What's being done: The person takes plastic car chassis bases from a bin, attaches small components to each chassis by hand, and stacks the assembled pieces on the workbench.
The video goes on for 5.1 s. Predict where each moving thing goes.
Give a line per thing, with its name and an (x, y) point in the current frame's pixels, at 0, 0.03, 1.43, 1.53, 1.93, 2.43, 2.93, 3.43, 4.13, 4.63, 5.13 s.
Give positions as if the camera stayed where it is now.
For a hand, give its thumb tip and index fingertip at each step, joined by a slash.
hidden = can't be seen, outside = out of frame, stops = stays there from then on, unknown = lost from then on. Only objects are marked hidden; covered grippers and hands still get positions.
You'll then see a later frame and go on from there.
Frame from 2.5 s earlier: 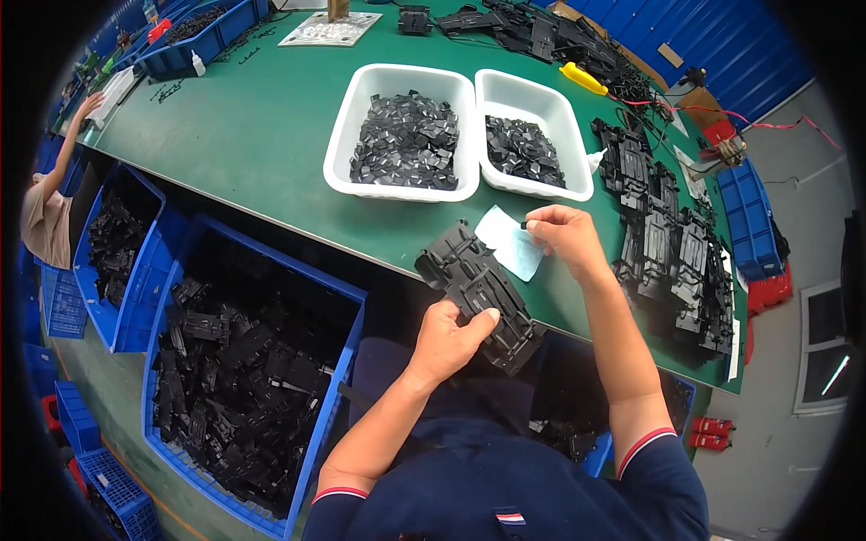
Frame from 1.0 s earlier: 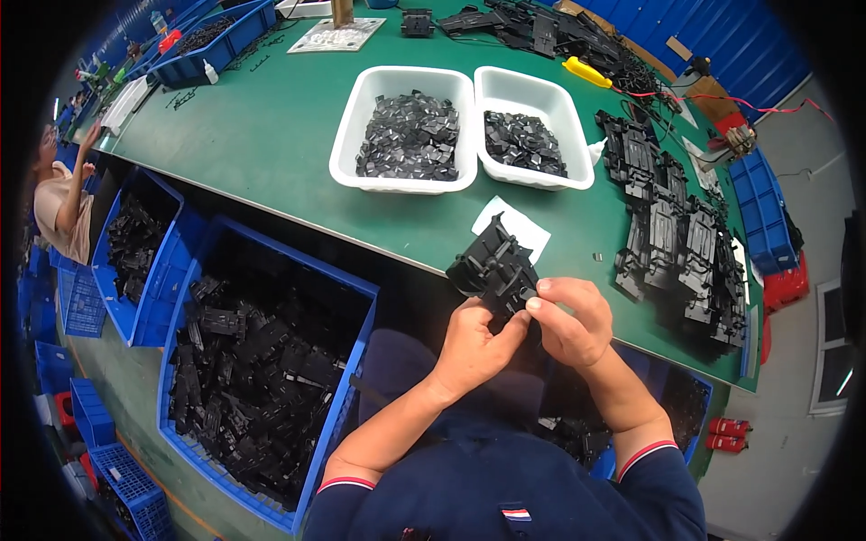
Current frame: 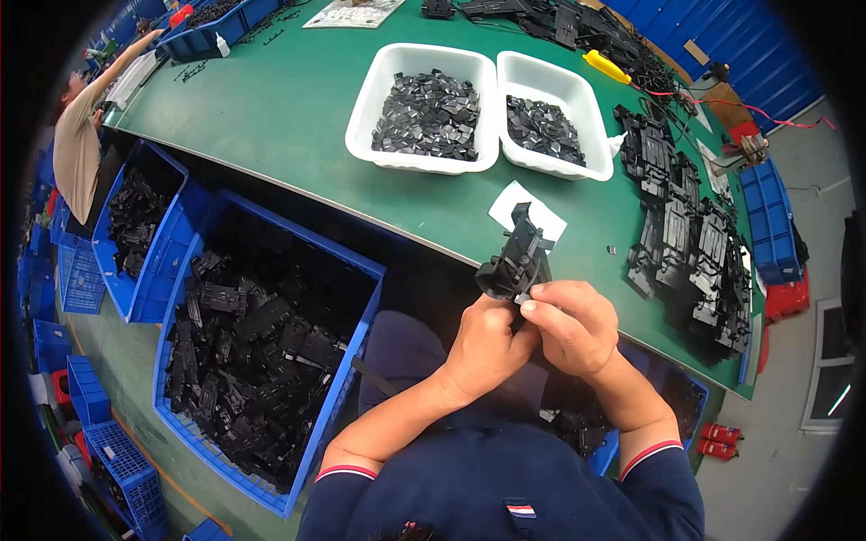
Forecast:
black plastic car chassis: (518, 264) (518, 264) (512, 266) (513, 265) (516, 291) (534, 321) (564, 302) (747, 279) (740, 268) stops
left hand: (534, 319)/(532, 306) (534, 318)/(532, 306) (528, 324)/(527, 314) (528, 325)/(525, 316) (535, 311)/(542, 302) (535, 309)/(546, 303) (519, 305)/(532, 294) (427, 310)/(438, 292) (352, 296)/(357, 287) (330, 361)/(317, 370) (323, 342)/(305, 361)
right hand: (536, 309)/(531, 304) (536, 308)/(531, 305) (531, 307)/(527, 307) (530, 309)/(533, 306) (568, 297)/(583, 269) (572, 325)/(554, 310) (599, 315)/(586, 300) (757, 286)/(753, 278) (756, 278)/(758, 290) (600, 276)/(600, 285) (606, 268)/(611, 282)

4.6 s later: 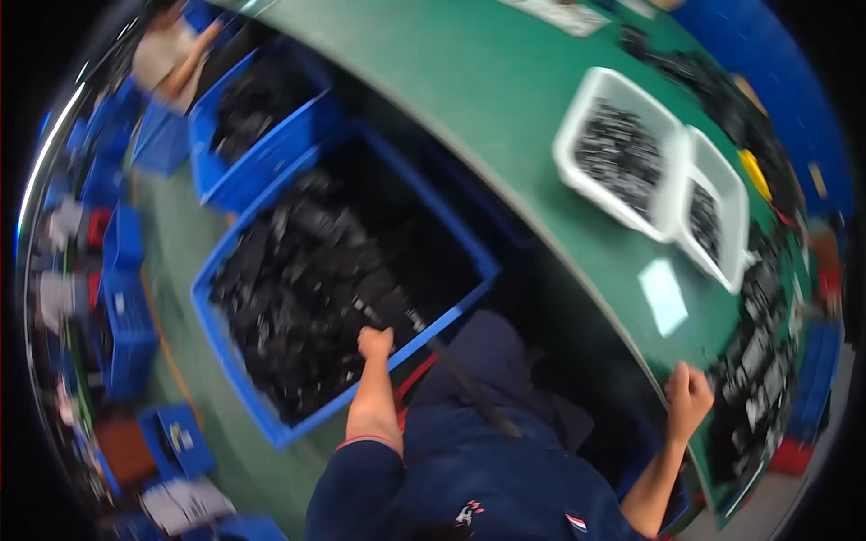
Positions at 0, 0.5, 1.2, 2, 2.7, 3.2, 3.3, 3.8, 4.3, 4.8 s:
black plastic car chassis: hidden (375, 302) (375, 312) (358, 294) (408, 283) (459, 276) (485, 271) (550, 282) (516, 295) (528, 301)
small black plastic component: hidden hidden hidden hidden (643, 161) (633, 267) (630, 298) (631, 317) (631, 332) (658, 332)
left hand: (389, 330)/(372, 332) (389, 308)/(361, 318) (375, 316)/(371, 316) (364, 298)/(364, 284) (417, 311)/(407, 285) (459, 292)/(473, 284) (484, 289)/(502, 283) (502, 286)/(464, 247) (521, 300)/(521, 264) (531, 305)/(531, 275)
right hand: (681, 365)/(676, 372) (686, 360)/(683, 373) (714, 282)/(712, 286) (623, 178)/(626, 171) (650, 170)/(647, 161) (644, 266)/(643, 261) (641, 297)/(640, 289) (616, 347)/(618, 340) (638, 336)/(635, 329) (666, 338)/(659, 327)

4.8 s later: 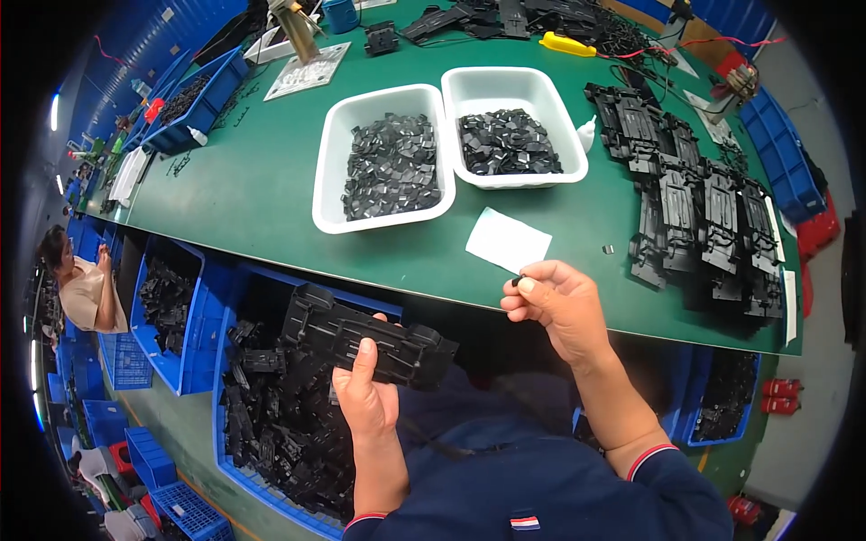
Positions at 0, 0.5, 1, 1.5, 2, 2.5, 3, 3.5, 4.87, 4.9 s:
black plastic car chassis: (368, 339) (455, 312) (475, 295) (478, 293) (474, 296) (482, 290) stops
small black plastic component: (517, 281) (546, 227) (528, 225) (529, 226) (532, 224) (530, 225) (529, 225) (551, 266) (532, 229) (532, 229)
left hand: (368, 342)/(362, 317) (474, 322)/(469, 288) (495, 310)/(484, 266) (499, 311)/(490, 266) (495, 315)/(489, 271) (503, 306)/(496, 266) (503, 306)/(498, 266) (502, 311)/(498, 275) (500, 299)/(504, 281) (501, 298)/(505, 280)
right hand: (527, 281)/(518, 275) (554, 226)/(551, 216) (534, 225)/(532, 218) (535, 226)/(532, 218) (542, 223)/(538, 217) (538, 226)/(535, 218) (539, 227)/(537, 219) (563, 270)/(564, 271) (538, 226)/(537, 220) (537, 226)/(537, 219)

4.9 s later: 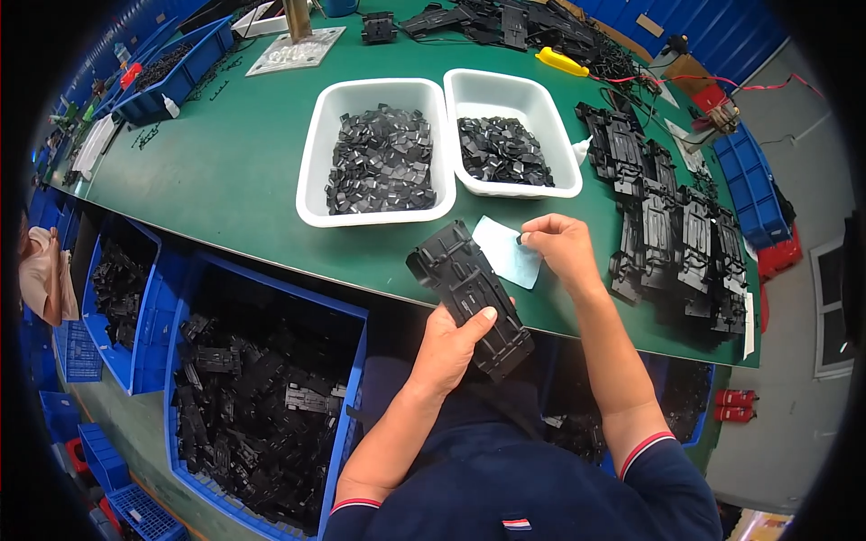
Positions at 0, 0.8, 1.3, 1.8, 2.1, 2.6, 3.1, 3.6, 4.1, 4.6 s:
black plastic car chassis: (468, 298) (480, 298) (485, 322) (486, 325) (486, 326) (486, 324) (482, 321) (458, 319) (436, 328) (413, 339)
small black plastic component: (520, 239) (538, 303) (533, 323) (531, 313) (529, 313) (527, 310) (518, 302) hidden hidden hidden
left hand: (494, 307)/(497, 290) (505, 319)/(502, 282) (523, 361)/(523, 320) (519, 364)/(523, 346) (518, 362)/(524, 349) (515, 358)/(522, 351) (512, 357)/(516, 352) (488, 348)/(487, 318) (460, 346)/(459, 313) (440, 358)/(439, 324)
right hand: (526, 236)/(525, 230) (547, 306)/(544, 309) (537, 329)/(543, 333) (540, 321)/(544, 320) (543, 322)/(542, 319) (535, 319)/(539, 319) (528, 312)/(528, 310) (533, 287)/(532, 273) (598, 267)/(598, 258) (444, 170)/(436, 168)

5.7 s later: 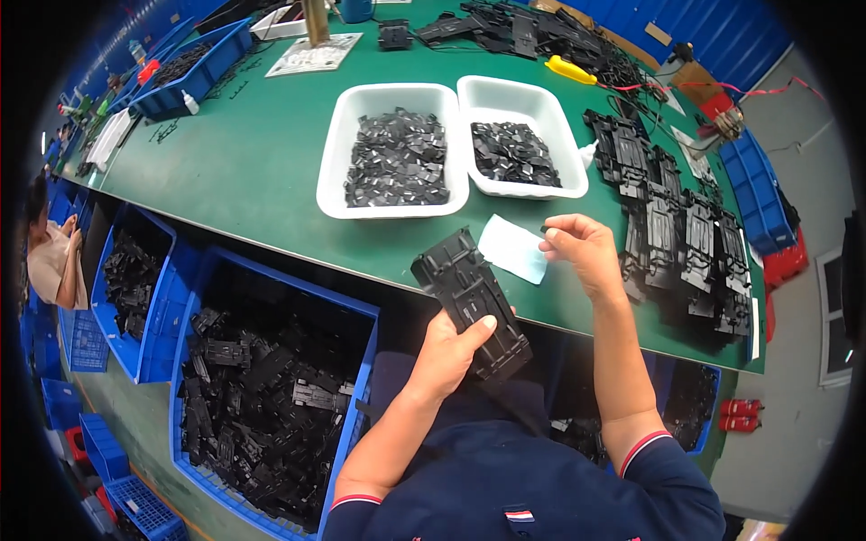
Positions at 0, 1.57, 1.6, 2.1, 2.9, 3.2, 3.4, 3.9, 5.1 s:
black plastic car chassis: (471, 306) (491, 280) (491, 281) (492, 297) (492, 297) (494, 297) (496, 297) (496, 298) (481, 334)
small black plastic component: (544, 229) (522, 291) (519, 300) (499, 343) (486, 338) (489, 336) (490, 336) (486, 335) hidden
left hand: (495, 320)/(495, 287) (524, 315)/(528, 300) (525, 317)/(528, 302) (514, 345)/(520, 325) (509, 346)/(512, 335) (507, 343)/(510, 329) (507, 343)/(510, 327) (516, 343)/(511, 336) (498, 338)/(501, 309)
right hand: (550, 229)/(548, 221) (533, 299)/(534, 293) (529, 308)/(530, 302) (506, 353)/(503, 353) (501, 347)/(490, 345) (503, 345)/(492, 342) (501, 342)/(493, 341) (497, 338)/(491, 336) (603, 267)/(599, 250)

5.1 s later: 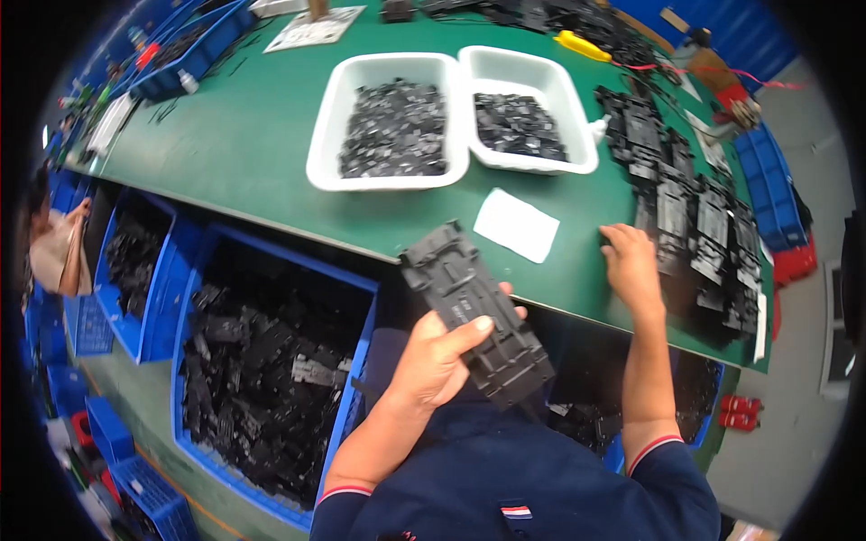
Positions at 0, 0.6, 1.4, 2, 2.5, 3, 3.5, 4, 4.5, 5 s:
black plastic car chassis: (475, 314) (483, 310) (490, 271) (488, 270) (484, 274) (452, 274) (437, 278) (422, 282) (422, 283) (410, 279)
small black plastic component: hidden hidden (541, 223) (531, 215) (557, 230) (558, 305) (539, 307) (529, 305) (522, 301) (506, 299)
left hand: (492, 319)/(498, 288) (497, 316)/(499, 288) (509, 280)/(509, 252) (506, 280)/(508, 252) (504, 282)/(503, 250) (489, 314)/(475, 244) unknown
right hand: (610, 249)/(606, 231) (606, 249)/(608, 240) (547, 221)/(544, 216) (539, 214)/(539, 211) (571, 236)/(572, 229) (557, 313)/(566, 310) (543, 316)/(547, 311) (538, 318)/(535, 308) (532, 312)/(529, 307) (518, 312)/(517, 307)

